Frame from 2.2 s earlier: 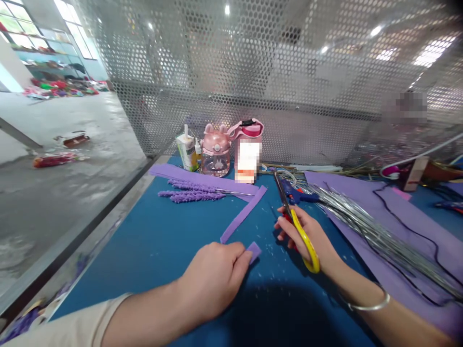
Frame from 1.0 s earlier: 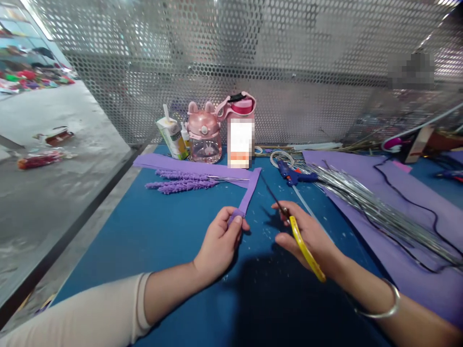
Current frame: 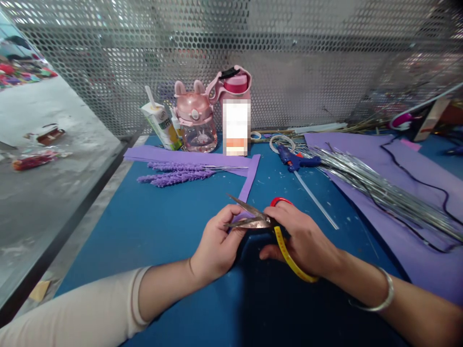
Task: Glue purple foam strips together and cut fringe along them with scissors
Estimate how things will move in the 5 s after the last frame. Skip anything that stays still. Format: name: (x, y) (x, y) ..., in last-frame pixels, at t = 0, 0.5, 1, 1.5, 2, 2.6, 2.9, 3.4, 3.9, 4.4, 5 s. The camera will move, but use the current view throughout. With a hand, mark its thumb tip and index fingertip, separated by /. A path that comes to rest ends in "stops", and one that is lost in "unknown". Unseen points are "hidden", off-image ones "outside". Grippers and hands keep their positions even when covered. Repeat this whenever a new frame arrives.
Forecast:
scissors with yellow and red handles: (273, 225) (273, 226) (273, 226) (274, 227) (271, 222) (319, 203) (301, 210) (279, 215) (275, 220) stops
narrow purple foam strip: (244, 196) (244, 196) (244, 196) (243, 197) (243, 196) (242, 196) (239, 205) (237, 188) (240, 189) stops
left hand: (250, 220)/(253, 220) (249, 221)/(253, 224) (248, 221)/(251, 226) (249, 220)/(253, 224) (246, 215)/(250, 221) (238, 211)/(248, 215) (255, 245)/(272, 246) (238, 205)/(242, 211) (244, 214)/(253, 219) (243, 217)/(251, 224) (245, 214)/(249, 225)
right hand: (259, 255)/(264, 223) (259, 257)/(264, 225) (261, 252)/(264, 226) (266, 239)/(267, 230) (278, 235)/(272, 215) (293, 213)/(302, 197) (281, 211)/(285, 201) (271, 230)/(281, 218) (265, 237)/(278, 222) (267, 238)/(278, 222) (266, 231)/(283, 223)

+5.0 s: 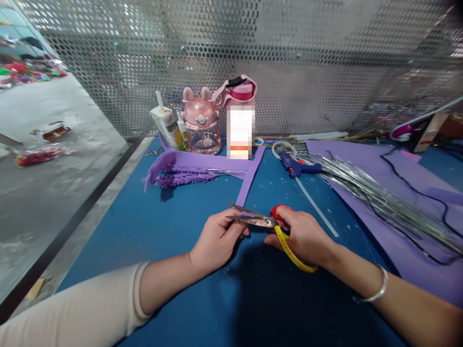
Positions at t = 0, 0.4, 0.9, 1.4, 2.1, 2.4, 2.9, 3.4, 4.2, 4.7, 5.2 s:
right hand: (267, 236)/(284, 228) (266, 235)/(284, 228) (270, 248)/(278, 227) (270, 251)/(278, 227) (266, 242)/(282, 229) (266, 238)/(283, 228) (268, 232)/(280, 228) (271, 251)/(281, 226) (266, 243)/(284, 229) (268, 238)/(284, 228) (269, 235)/(283, 228)

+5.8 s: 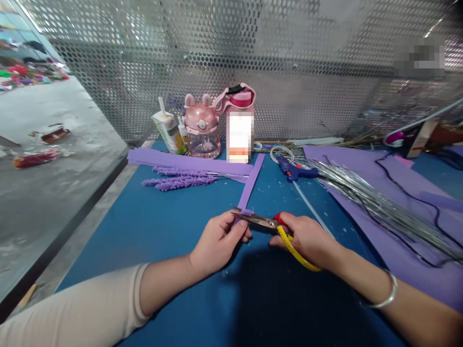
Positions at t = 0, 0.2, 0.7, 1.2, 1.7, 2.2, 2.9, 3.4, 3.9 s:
right hand: (270, 238)/(284, 232) (270, 242)/(283, 231) (272, 258)/(282, 231) (268, 248)/(283, 234) (267, 244)/(281, 233) (270, 240)/(283, 232) (273, 258)/(281, 231) (274, 264)/(283, 234) (272, 263)/(282, 234)

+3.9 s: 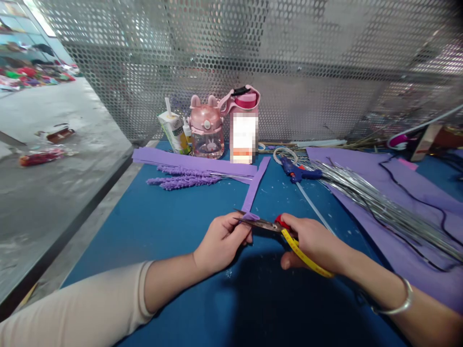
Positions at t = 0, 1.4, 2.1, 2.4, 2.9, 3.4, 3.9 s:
left hand: (251, 222)/(252, 236) (247, 216)/(251, 226) (250, 220)/(253, 236) (249, 220)/(253, 235) (250, 219)/(255, 231) (248, 217)/(252, 229) (249, 217)/(252, 226)
right hand: (276, 264)/(286, 236) (278, 258)/(286, 231) (272, 256)/(285, 235) (271, 250)/(288, 236) (273, 243)/(289, 235) (275, 254)/(284, 230) (276, 258)/(282, 228)

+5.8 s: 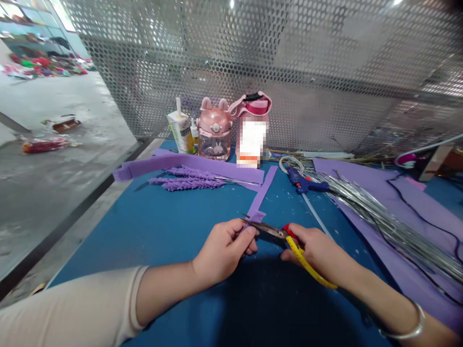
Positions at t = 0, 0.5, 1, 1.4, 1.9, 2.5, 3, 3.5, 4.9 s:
right hand: (280, 255)/(291, 246) (285, 268)/(293, 247) (279, 259)/(293, 247) (278, 256)/(289, 245) (279, 252)/(295, 247) (281, 272)/(294, 246) (283, 274)/(295, 248) (279, 262)/(295, 248) (282, 268)/(295, 247)

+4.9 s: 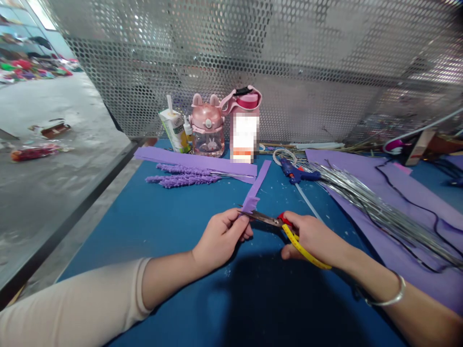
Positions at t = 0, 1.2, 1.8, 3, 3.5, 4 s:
right hand: (278, 253)/(289, 233) (277, 253)/(290, 235) (275, 242)/(289, 234) (273, 241)/(288, 236) (274, 245)/(287, 237) (273, 255)/(285, 237)

